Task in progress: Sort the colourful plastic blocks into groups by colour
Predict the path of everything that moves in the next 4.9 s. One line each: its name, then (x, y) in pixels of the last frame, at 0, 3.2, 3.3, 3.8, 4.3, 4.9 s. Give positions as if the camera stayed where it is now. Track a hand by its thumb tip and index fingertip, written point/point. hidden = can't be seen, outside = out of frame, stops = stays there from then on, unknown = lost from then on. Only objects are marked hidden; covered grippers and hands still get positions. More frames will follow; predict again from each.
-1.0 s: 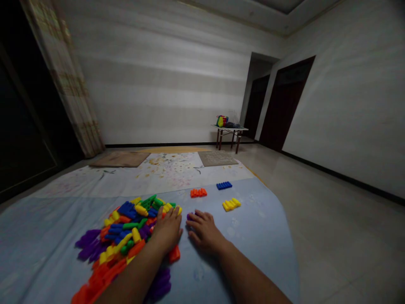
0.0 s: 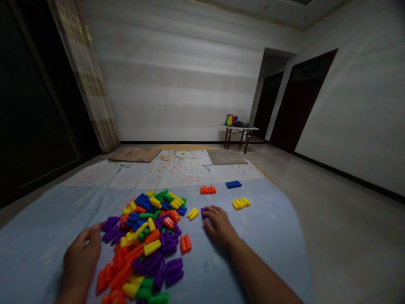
yellow two-stud block: (193, 214) (242, 220) (243, 217) (246, 212) (246, 212) (245, 215)
right hand: (206, 222)/(202, 213) (242, 213)/(244, 206) (243, 218)/(243, 211) (246, 213)/(246, 210) (246, 214)/(247, 211) (189, 254)/(185, 236)

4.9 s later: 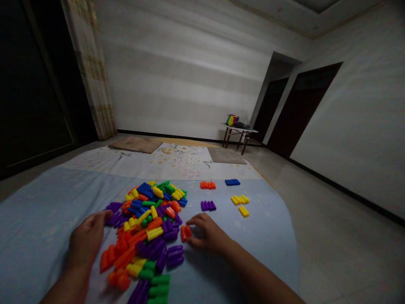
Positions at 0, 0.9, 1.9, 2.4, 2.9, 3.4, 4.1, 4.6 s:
orange two-stud block: (185, 232) (193, 232) (206, 191) (200, 194) stops
orange two-stud block: (175, 206) (175, 206) (175, 206) (175, 206) (175, 206) (176, 208) (195, 229) (195, 224)
right hand: (189, 242)/(185, 226) (194, 237)/(191, 226) (204, 195)/(204, 191) (201, 191)/(202, 189) (180, 227)/(177, 221) (173, 215)/(173, 204) (195, 220)/(189, 222) (194, 234)/(194, 221)

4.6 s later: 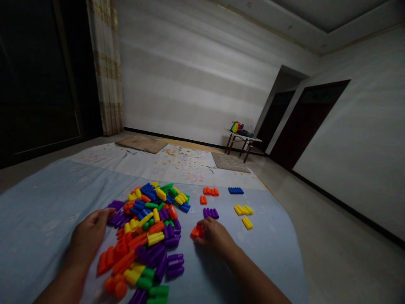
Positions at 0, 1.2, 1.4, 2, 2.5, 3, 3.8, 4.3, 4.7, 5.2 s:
orange two-stud block: (197, 231) (223, 194) (222, 193) stops
orange two-stud block: (172, 213) (172, 213) (172, 213) (172, 213) (177, 211) (189, 235) (167, 231) (161, 222) (177, 224) (205, 235)
left hand: (108, 211)/(113, 212) (109, 210)/(114, 212) (109, 210)/(114, 213) (110, 211)/(116, 211) (109, 210)/(115, 212) (110, 211)/(116, 211) (164, 230)/(169, 226) (160, 225)/(162, 225) (163, 231)/(164, 222) (158, 225)/(160, 221)
right hand: (196, 242)/(196, 228) (226, 196)/(224, 195) (224, 196)/(221, 192) (203, 211)/(198, 209) (181, 214)/(177, 212) (196, 231)/(189, 232) (174, 227)/(169, 224) (180, 224)/(179, 218) (182, 222)/(180, 220) (208, 229)/(208, 221)

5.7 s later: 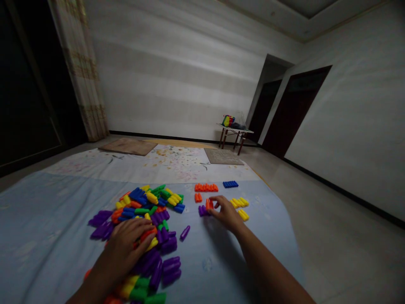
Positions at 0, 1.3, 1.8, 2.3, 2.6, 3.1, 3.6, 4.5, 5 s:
orange two-stud block: (209, 205) (205, 197) stops
purple single-stud block: (185, 232) (185, 232) (188, 229) (195, 211) (198, 209) (205, 210) stops
purple two-stud block: (169, 245) (169, 245) hidden hidden hidden hidden (172, 238) (187, 226) (193, 229)
left hand: (153, 239)/(154, 228) (154, 244)/(157, 228) (189, 232)/(183, 231) (196, 213)/(191, 218) (198, 208)/(192, 216) (194, 202)/(189, 212) (180, 234)/(177, 234) (190, 217)/(186, 226) (195, 236)/(196, 219)
right hand: (210, 210)/(208, 200) (216, 222)/(212, 221) (216, 224)/(211, 222) (220, 217)/(215, 217) (220, 217)/(215, 216) (220, 215)/(215, 215) (218, 219)/(213, 219) stops

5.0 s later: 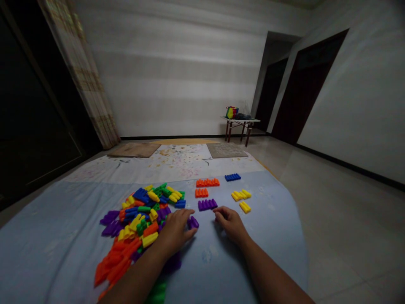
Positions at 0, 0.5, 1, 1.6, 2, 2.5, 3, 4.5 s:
purple two-stud block: (193, 223) (194, 205) (198, 206) stops
purple three-stud block: (174, 263) (174, 263) (174, 263) (175, 259) (193, 244) (194, 245) (206, 224) (212, 218)
left hand: (194, 230)/(195, 214) (196, 210)/(194, 203) (198, 207)/(195, 197) (178, 268)/(180, 255) (198, 238)/(194, 234) (192, 257)/(196, 242) (206, 233)/(205, 219) (168, 237)/(169, 228)
right hand: (216, 213)/(213, 212) (222, 207)/(219, 207) (222, 208)/(219, 208) (222, 210)/(219, 210) (222, 211)/(218, 210) (221, 211)/(218, 211) (225, 205)/(222, 205) (225, 211)/(222, 210)

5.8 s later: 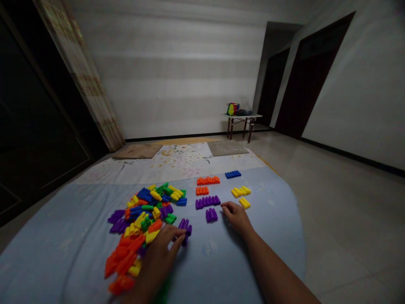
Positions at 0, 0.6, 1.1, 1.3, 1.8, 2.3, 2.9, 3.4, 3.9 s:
purple two-stud block: (183, 225) (183, 225) (183, 225) (183, 225) (183, 225) (185, 228) (203, 199) (214, 198) hidden
purple plastic block: (187, 236) (199, 248) (201, 216) stops
left hand: (185, 236)/(187, 234) (193, 258)/(200, 238) (198, 223)/(201, 209) (201, 223)/(204, 211) (179, 215)/(180, 208) (184, 235)/(188, 220) (207, 203)/(206, 194) (216, 203)/(214, 196) (212, 198)/(209, 189)
right hand: (224, 207)/(220, 207) (224, 207)/(220, 207) (224, 206)/(220, 207) (224, 207)/(220, 207) (224, 206)/(221, 207) (224, 206)/(220, 207) (228, 199)/(224, 200) stops

